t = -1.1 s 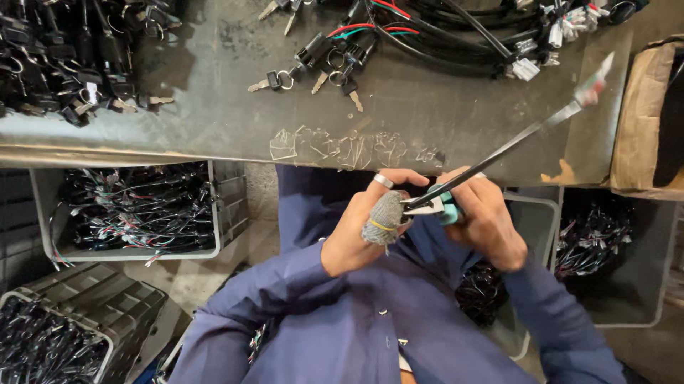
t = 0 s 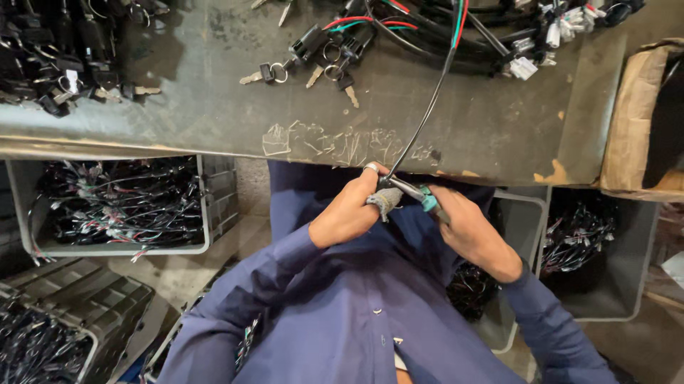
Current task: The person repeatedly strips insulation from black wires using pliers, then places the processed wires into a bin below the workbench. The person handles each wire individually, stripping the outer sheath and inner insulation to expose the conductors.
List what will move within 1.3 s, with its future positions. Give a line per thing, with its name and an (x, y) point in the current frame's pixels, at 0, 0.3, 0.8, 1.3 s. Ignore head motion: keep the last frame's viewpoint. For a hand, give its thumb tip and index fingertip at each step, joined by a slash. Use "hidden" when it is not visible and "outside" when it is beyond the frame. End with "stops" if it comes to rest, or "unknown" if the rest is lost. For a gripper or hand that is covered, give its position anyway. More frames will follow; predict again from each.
black sheathed wire with connector: (429, 111) (434, 107) (431, 111) (464, 150)
teal-handled pliers: (425, 198) (423, 204) (417, 208) (423, 219)
left hand: (396, 191)/(393, 180) (384, 201)/(382, 175) (374, 199)/(376, 170) (398, 243)/(424, 208)
right hand: (440, 212)/(428, 184) (431, 219)/(424, 194) (417, 226)/(418, 200) (399, 216)/(395, 197)

